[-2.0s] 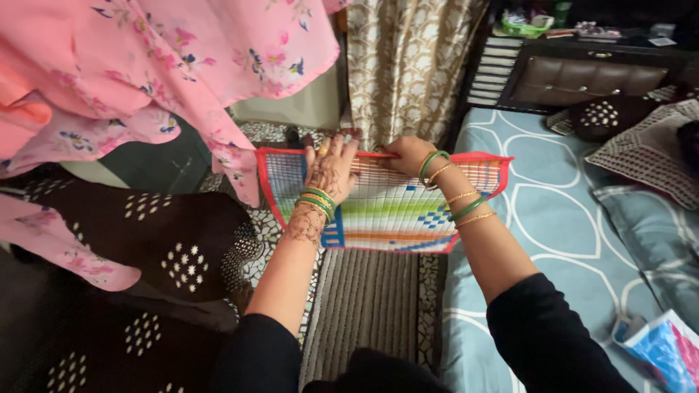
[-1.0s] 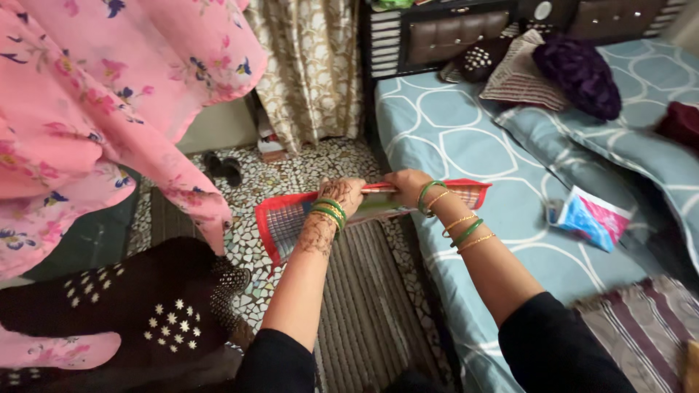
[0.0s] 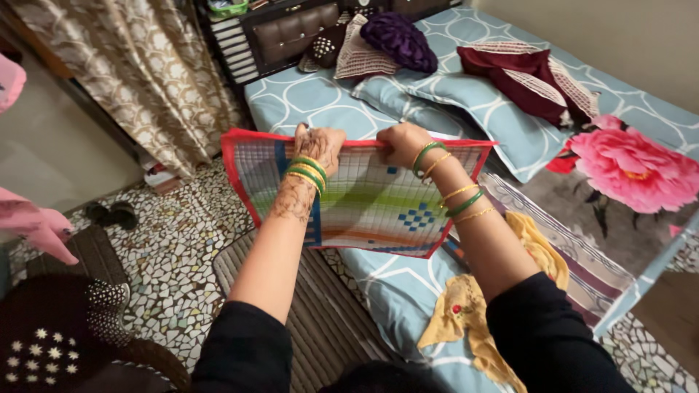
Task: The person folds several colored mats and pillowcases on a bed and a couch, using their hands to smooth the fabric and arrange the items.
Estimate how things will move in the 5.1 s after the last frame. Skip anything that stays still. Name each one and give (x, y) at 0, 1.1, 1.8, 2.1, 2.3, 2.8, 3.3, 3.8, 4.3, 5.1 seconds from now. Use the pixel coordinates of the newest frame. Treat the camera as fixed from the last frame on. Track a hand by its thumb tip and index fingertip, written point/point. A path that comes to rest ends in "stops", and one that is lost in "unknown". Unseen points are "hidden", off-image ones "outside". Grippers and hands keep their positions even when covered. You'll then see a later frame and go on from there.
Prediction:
multicolored striped woven mat with red border: (358, 194) (414, 240) (450, 210) (460, 218) (472, 223) (503, 234) (500, 226) (553, 217) (609, 193) (613, 179)
left hand: (328, 152)/(333, 150) (392, 173)/(393, 177) (444, 134)/(439, 131) (450, 140)/(449, 137) (467, 148)/(466, 144) (493, 151)/(489, 152) (500, 142)/(495, 145) (555, 135)/(550, 137) (617, 120)/(607, 123) (638, 99)/(632, 99)
right hand: (384, 158)/(387, 149) (456, 189)/(447, 182) (519, 144)/(512, 140) (531, 156)/(521, 150) (549, 163)/(539, 158) (570, 160)/(563, 155) (567, 140)/(563, 137) (620, 139)/(610, 133) (671, 124)/(658, 117) (670, 130)/(676, 121)

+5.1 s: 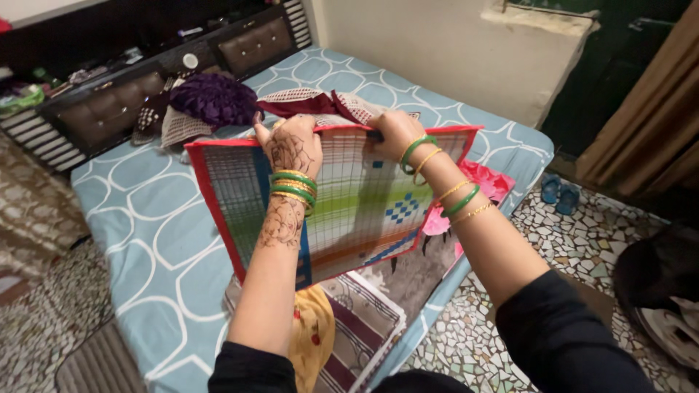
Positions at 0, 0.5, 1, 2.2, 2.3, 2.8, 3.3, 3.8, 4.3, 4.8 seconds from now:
multicolored striped woven mat with red border: (336, 205) (375, 161) (383, 149) (400, 77) (402, 65) (390, 19) (387, 115) (376, 137) (385, 118) (403, 97)
left hand: (316, 130)/(314, 130) (361, 90)/(356, 92) (374, 81)/(370, 82) (366, 58)/(367, 53) (373, 49)/(372, 43) (378, 23)/(376, 20) (388, 134)/(384, 136) (388, 152)/(381, 155) (374, 112)/(356, 114) (372, 79)/(346, 95)
right hand: (369, 146)/(374, 136) (407, 103)/(412, 94) (413, 93)/(417, 82) (415, 31)/(411, 27) (413, 19)/(408, 15) outside (419, 116)/(414, 121) (411, 146)/(410, 149) (369, 124)/(364, 108) (361, 94)/(352, 79)

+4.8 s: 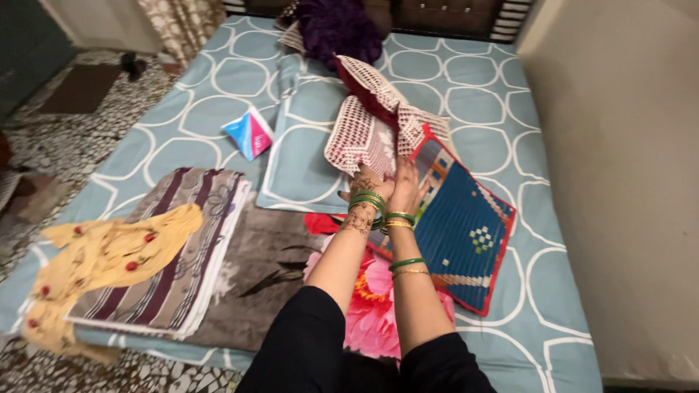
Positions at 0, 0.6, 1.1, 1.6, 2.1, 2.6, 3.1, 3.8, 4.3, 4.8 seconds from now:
left hand: (394, 176)/(358, 162) (338, 192)/(297, 157) (210, 220)/(149, 194) (102, 249)/(24, 230) outside outside outside outside outside outside
right hand: (391, 178)/(400, 155) (342, 189)/(344, 169) (227, 208)/(220, 186) (120, 238)/(106, 215) outside outside outside outside outside outside

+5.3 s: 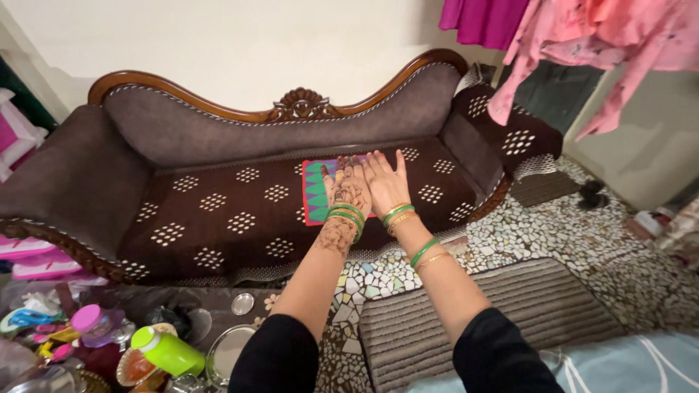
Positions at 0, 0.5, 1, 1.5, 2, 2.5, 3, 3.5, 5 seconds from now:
green and purple diamond mat with red border: (339, 188) (339, 188) (339, 188) (339, 188) (339, 188) (339, 188) (339, 188) (339, 188) (337, 163)
left hand: (362, 180)/(356, 157) (338, 161)/(333, 142) (317, 133)/(314, 117) (324, 122)/(322, 108) (318, 118)/(313, 105) (311, 121)/(307, 109) (311, 147)/(307, 136) (316, 171)/(309, 162) (307, 182)/(308, 172)
right hand: (369, 181)/(366, 158) (343, 160)/(341, 143) (322, 133)/(321, 118) (329, 122)/(327, 109) (322, 117)/(320, 103) (316, 122)/(314, 112) (321, 170)/(319, 155) (331, 210)/(327, 191) (332, 179)/(330, 168)

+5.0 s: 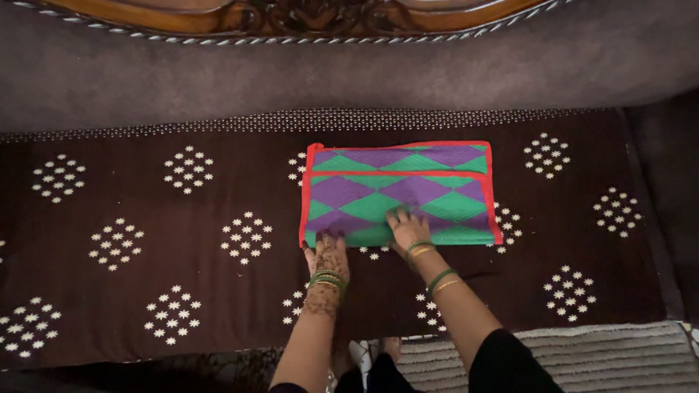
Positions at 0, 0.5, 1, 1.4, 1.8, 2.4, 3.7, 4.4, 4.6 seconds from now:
green and purple diamond mat with red border: (400, 194) (399, 199) (398, 192) (400, 200) (395, 217) (395, 169) (667, 278) outside outside
left hand: (337, 263)/(339, 229) (340, 231)/(341, 210) (338, 213)/(338, 189) (342, 222)/(340, 195) (359, 197)/(367, 170) (368, 150)/(385, 123) (689, 264)/(685, 248) outside outside
right hand: (389, 247)/(387, 213) (402, 206)/(404, 167) (409, 160)/(400, 154) (404, 171)/(406, 173) (415, 193)/(408, 194) (434, 133)/(425, 132) outside outside outside

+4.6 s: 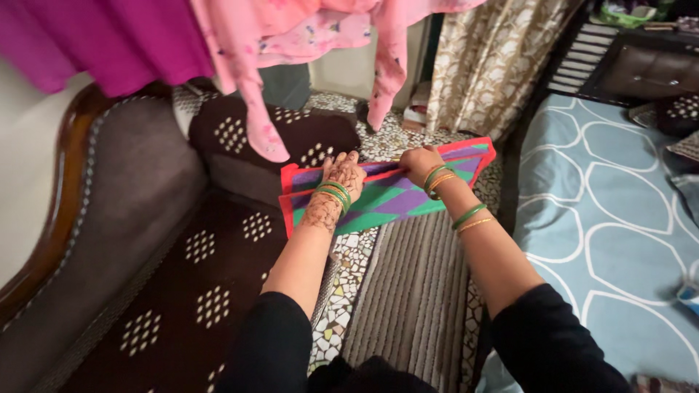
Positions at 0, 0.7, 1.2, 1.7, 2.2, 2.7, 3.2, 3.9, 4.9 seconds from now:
green and purple diamond mat with red border: (384, 191) (462, 122) (460, 105) (461, 127) (464, 94) (451, 125) (472, 87) (468, 118) (470, 69)
left hand: (354, 177)/(356, 175) (416, 121)/(421, 117) (429, 111)/(432, 102) (426, 111)/(426, 99) (440, 84)/(442, 52) (448, 105)/(445, 65) (435, 76)/(433, 73) (434, 105)/(428, 86) (430, 92)/(426, 61)
right hand: (407, 173)/(406, 172) (465, 120)/(462, 119) (463, 79)/(464, 77) (472, 94)/(465, 96) (503, 15)/(505, 14) (461, 92)/(455, 94) (496, 16)/(493, 7) (488, 56)/(488, 57) (463, 106)/(465, 105)

